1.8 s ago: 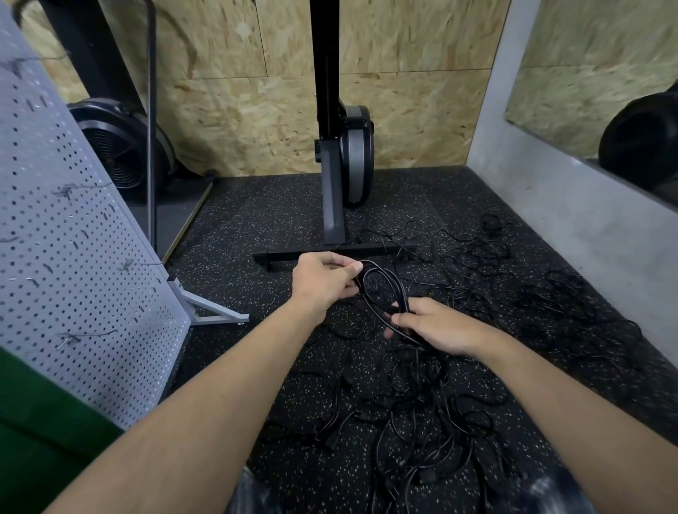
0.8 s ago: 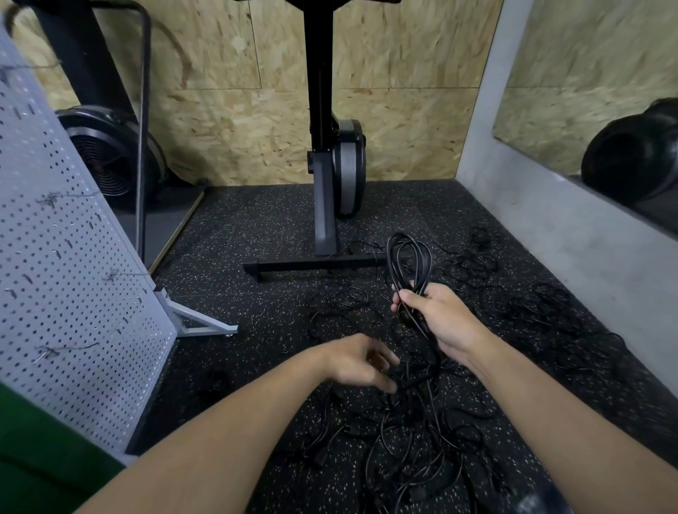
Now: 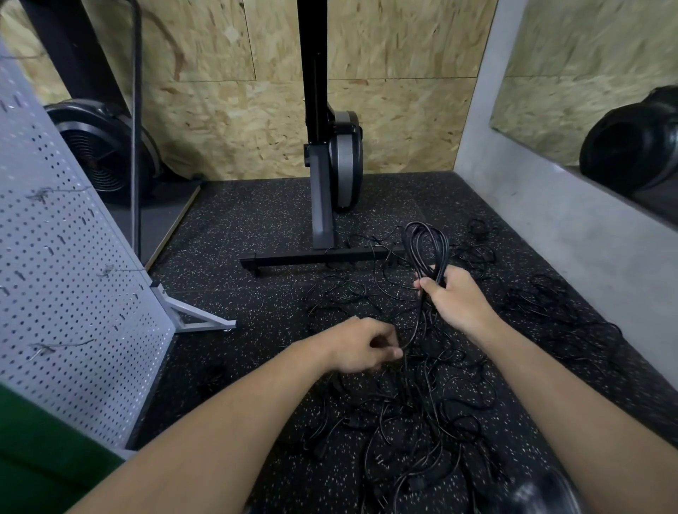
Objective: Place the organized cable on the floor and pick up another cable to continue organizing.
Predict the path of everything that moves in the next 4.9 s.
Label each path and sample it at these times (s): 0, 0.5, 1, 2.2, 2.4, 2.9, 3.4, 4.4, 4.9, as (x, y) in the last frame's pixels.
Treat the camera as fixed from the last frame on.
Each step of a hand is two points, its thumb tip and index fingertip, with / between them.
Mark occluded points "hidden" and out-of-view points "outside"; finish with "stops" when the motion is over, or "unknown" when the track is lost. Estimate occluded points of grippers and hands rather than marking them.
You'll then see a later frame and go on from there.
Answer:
black power cable: (429, 270) (434, 279) (395, 304) (387, 341) (385, 339) (384, 335) (392, 310) (379, 309) (377, 312)
left hand: (403, 350)/(396, 354) (388, 294)/(385, 297) (368, 266)/(372, 264) (374, 314)/(373, 284) (376, 311)/(373, 299) (375, 313)/(381, 308) (358, 321)/(355, 281) (347, 272)/(347, 275) (349, 267)/(350, 265)
right hand: (422, 278)/(413, 283) (427, 293)/(422, 290) (396, 300)/(377, 321) (378, 323)/(376, 353) (376, 317)/(378, 357) (372, 340)/(381, 355) (385, 316)/(384, 329) (371, 321)/(387, 338) (372, 331)/(383, 345)

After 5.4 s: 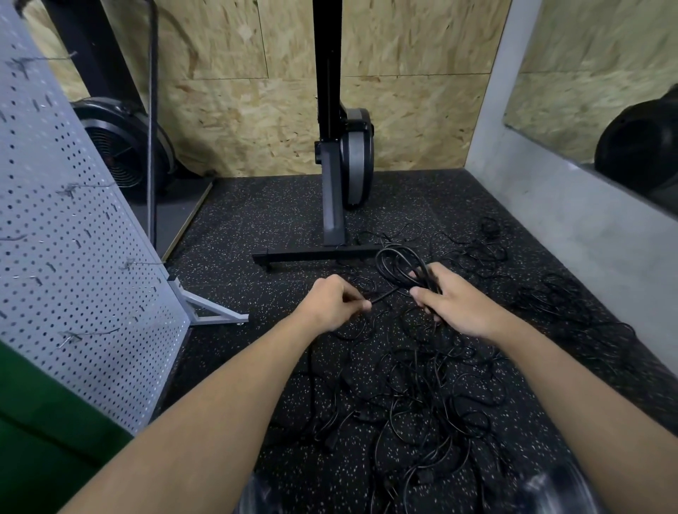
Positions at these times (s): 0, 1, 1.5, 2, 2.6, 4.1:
black power cable: (409, 276) (390, 314) (379, 294) (423, 275) (382, 308) (379, 312)
left hand: (369, 301)/(366, 303) (393, 293)/(378, 289) (349, 289)/(357, 291) (397, 313)/(395, 319) (383, 280)/(360, 283) (373, 280)/(351, 273)
right hand: (411, 287)/(411, 288) (397, 335)/(388, 300) (393, 307)/(379, 274) (420, 287)/(423, 260) (389, 326)/(376, 274) (389, 326)/(373, 281)

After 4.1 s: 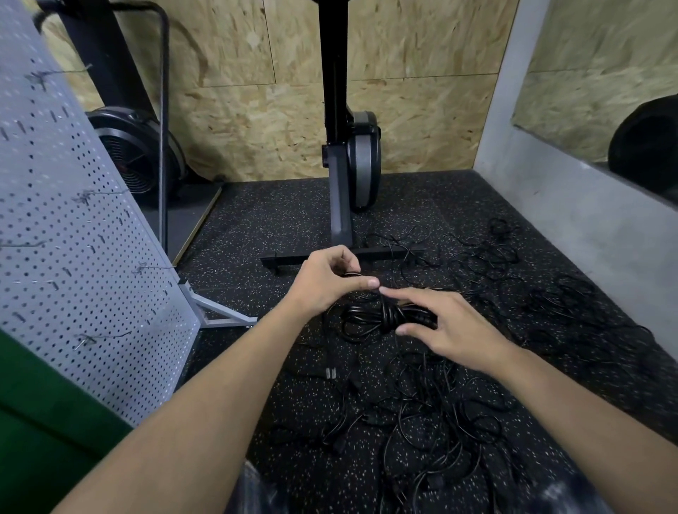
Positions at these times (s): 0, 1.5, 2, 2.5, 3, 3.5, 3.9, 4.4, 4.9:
black power cable: (386, 316) (389, 332) (385, 314) (388, 293) (404, 284) stops
left hand: (380, 283)/(357, 276) (383, 307)/(369, 304) (368, 270)/(373, 276) (360, 271)/(348, 275) (380, 264)/(373, 272) (376, 279)/(373, 268) (382, 280)/(375, 271) (376, 279)/(376, 269) (378, 281)/(378, 266)
right hand: (396, 330)/(379, 284) (399, 340)/(387, 302) (396, 325)/(378, 293) (405, 311)/(395, 277) (417, 301)/(410, 266) (410, 299)/(405, 265) stops

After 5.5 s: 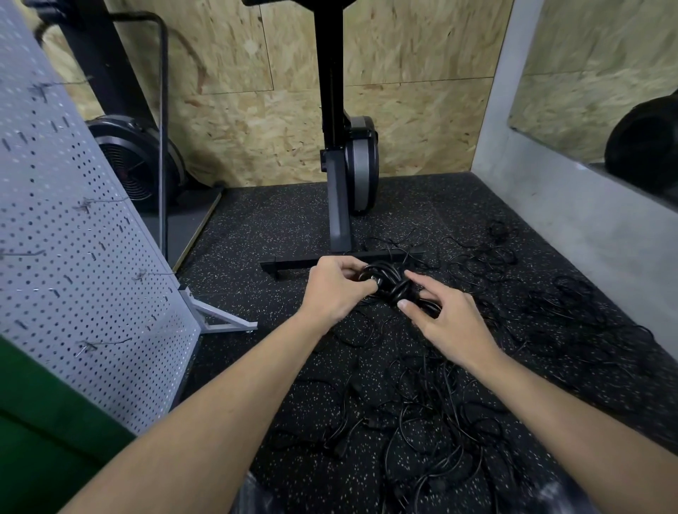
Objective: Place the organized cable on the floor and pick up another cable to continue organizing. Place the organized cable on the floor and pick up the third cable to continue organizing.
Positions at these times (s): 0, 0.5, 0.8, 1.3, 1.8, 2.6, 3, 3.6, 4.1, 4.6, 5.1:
black power cable: (395, 286) (396, 285) (394, 284) (393, 290) (395, 289) (334, 315) (227, 338) (241, 373) (239, 383) (239, 383) hidden
black power cable: (337, 433) (337, 433) (337, 433) (337, 433) (337, 433) (337, 433) (337, 433) (337, 433) (337, 433) (338, 421) (344, 343)
left hand: (375, 283)/(376, 276) (370, 280)/(375, 272) (371, 280)/(376, 272) (379, 299)/(383, 265) (372, 273)/(369, 263) (323, 326)/(319, 306) (222, 358)/(212, 345) (246, 387)/(234, 386) (280, 402)/(273, 393) (325, 430)/(331, 411) (350, 339)/(354, 333)
right hand: (400, 302)/(404, 267) (401, 299)/(403, 268) (400, 299)/(398, 269) (400, 301)/(399, 271) (404, 301)/(402, 274) (364, 335)/(373, 285) (311, 369)/(307, 327) (311, 379)/(310, 348) (337, 390)/(336, 362) (367, 399)/(364, 370) (386, 352)/(380, 324)

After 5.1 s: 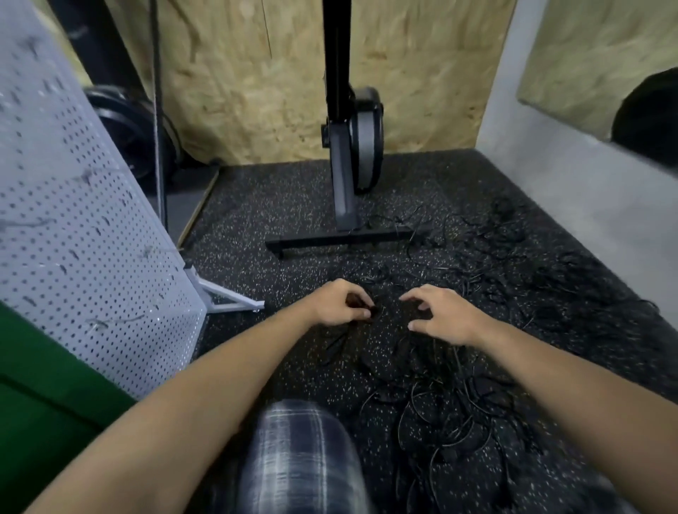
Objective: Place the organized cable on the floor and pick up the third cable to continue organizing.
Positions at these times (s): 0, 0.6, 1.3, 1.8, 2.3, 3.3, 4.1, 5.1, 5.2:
black power cable: (360, 318) (440, 263) (443, 255) (441, 255) (443, 254) (442, 263) (430, 254) (449, 262) (460, 258)
left hand: (368, 314)/(371, 308) (438, 260)/(442, 254) (444, 250)/(444, 238) (427, 250)/(427, 248) (432, 239)/(429, 240) (434, 254)/(428, 272) (421, 231)/(398, 248) (433, 257)/(428, 288) (455, 270)/(436, 301)
right hand: (406, 326)/(399, 299) (448, 266)/(450, 249) (449, 257)/(452, 246) (453, 249)/(454, 255) (462, 231)/(455, 251) (466, 244)/(458, 261) (463, 251)/(460, 256) (493, 230)/(482, 235) (500, 232)/(490, 238)

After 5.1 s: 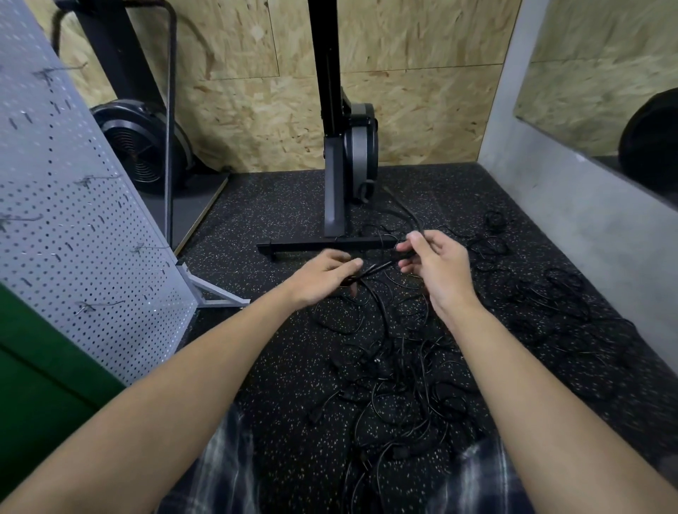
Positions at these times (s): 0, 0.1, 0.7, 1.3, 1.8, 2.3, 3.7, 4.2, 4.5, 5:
black power cable: (381, 267) (390, 264) (361, 259) (386, 234) (364, 271) (356, 271) (346, 262) (339, 253) stops
left hand: (362, 261)/(361, 290) (374, 273)/(364, 302) (336, 227)/(346, 239) (374, 305)/(379, 298) (352, 249)/(359, 246) (338, 251)/(339, 243) (319, 290)/(322, 283) (343, 275)/(345, 284) (331, 246)/(337, 243) (330, 242)/(337, 234)
right hand: (415, 239)/(406, 244) (424, 242)/(414, 247) (382, 311)/(386, 311) (386, 251)/(379, 246) (358, 327)/(366, 312) (369, 293)/(361, 290) (392, 276)/(378, 264) (399, 241)/(381, 242) (395, 258)/(378, 249) (376, 280)/(358, 260)

